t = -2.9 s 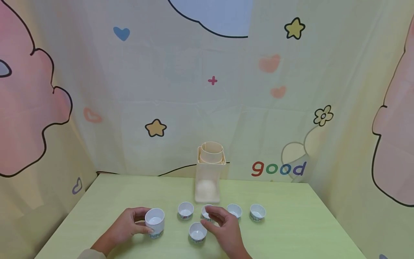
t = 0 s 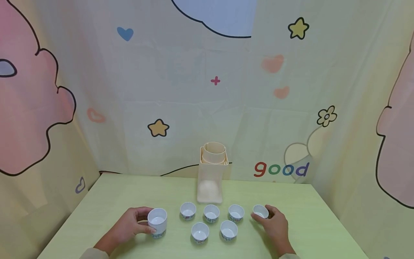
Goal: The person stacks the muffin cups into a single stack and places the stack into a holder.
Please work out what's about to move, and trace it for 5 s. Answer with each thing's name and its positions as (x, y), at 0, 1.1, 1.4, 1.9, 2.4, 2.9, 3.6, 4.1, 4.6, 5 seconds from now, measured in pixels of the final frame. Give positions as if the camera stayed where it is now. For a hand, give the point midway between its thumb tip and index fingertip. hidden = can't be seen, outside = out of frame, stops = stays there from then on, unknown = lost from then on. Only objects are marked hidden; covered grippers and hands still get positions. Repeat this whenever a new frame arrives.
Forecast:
white patterned muffin cup: (260, 213) (259, 212) (258, 212) (253, 211) (245, 209) (238, 209) (227, 208) (221, 208) (211, 210) (204, 211)
right hand: (258, 204) (255, 203) (254, 203) (249, 202) (242, 201) (236, 200) (227, 200) (220, 201) (212, 202) (205, 204)

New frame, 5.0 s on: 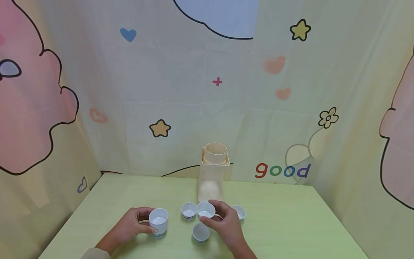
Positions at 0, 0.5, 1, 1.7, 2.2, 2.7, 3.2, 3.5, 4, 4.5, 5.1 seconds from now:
white patterned muffin cup: (206, 212) (199, 212) (191, 212) (181, 213) (176, 211) (169, 209) (162, 209) (160, 209) (159, 212) (158, 215) (158, 216)
right hand: (206, 205) (201, 205) (194, 205) (185, 206) (180, 204) (173, 201) (168, 202) (166, 202) (165, 204) (164, 207) (164, 209)

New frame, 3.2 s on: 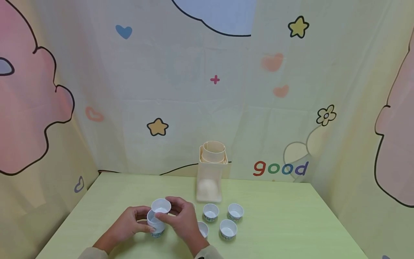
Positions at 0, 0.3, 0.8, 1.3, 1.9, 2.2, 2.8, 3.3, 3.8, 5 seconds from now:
white patterned muffin cup: (160, 208) (158, 208) (157, 211) (156, 214) stops
right hand: (166, 201) (164, 201) (163, 203) (162, 206) (162, 208) (163, 209) (169, 208) (187, 207) (208, 205) (228, 213)

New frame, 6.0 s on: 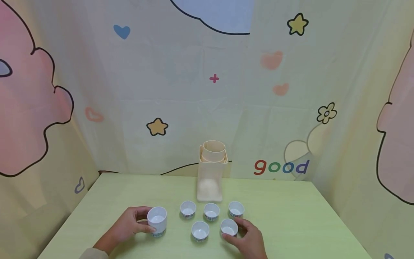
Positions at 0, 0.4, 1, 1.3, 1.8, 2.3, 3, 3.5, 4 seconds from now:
white patterned muffin cup: (229, 228) (229, 228) (229, 229) (229, 230) (229, 231) (226, 228) (220, 223) (215, 221) (209, 218)
right hand: (228, 220) (227, 220) (227, 221) (227, 221) (226, 222) (223, 220) (218, 214) (214, 212) (208, 210)

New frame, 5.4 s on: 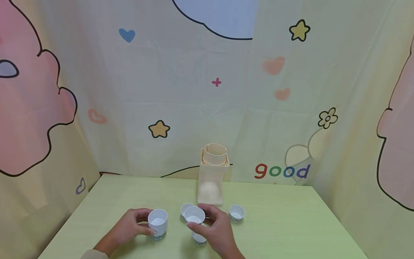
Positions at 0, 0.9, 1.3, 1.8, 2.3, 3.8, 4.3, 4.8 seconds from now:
white patterned muffin cup: (195, 217) (181, 214) (176, 211) (170, 209) (165, 209) (158, 216) stops
right hand: (196, 209) (184, 206) (179, 203) (174, 201) (169, 201) (162, 208) stops

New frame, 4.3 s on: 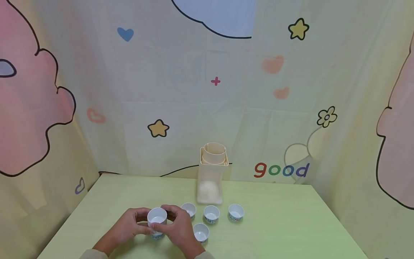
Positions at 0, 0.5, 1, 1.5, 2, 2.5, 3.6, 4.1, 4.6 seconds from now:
right hand: (162, 209) (162, 210) (165, 210) (180, 207) (206, 202) (227, 198) (235, 202) stops

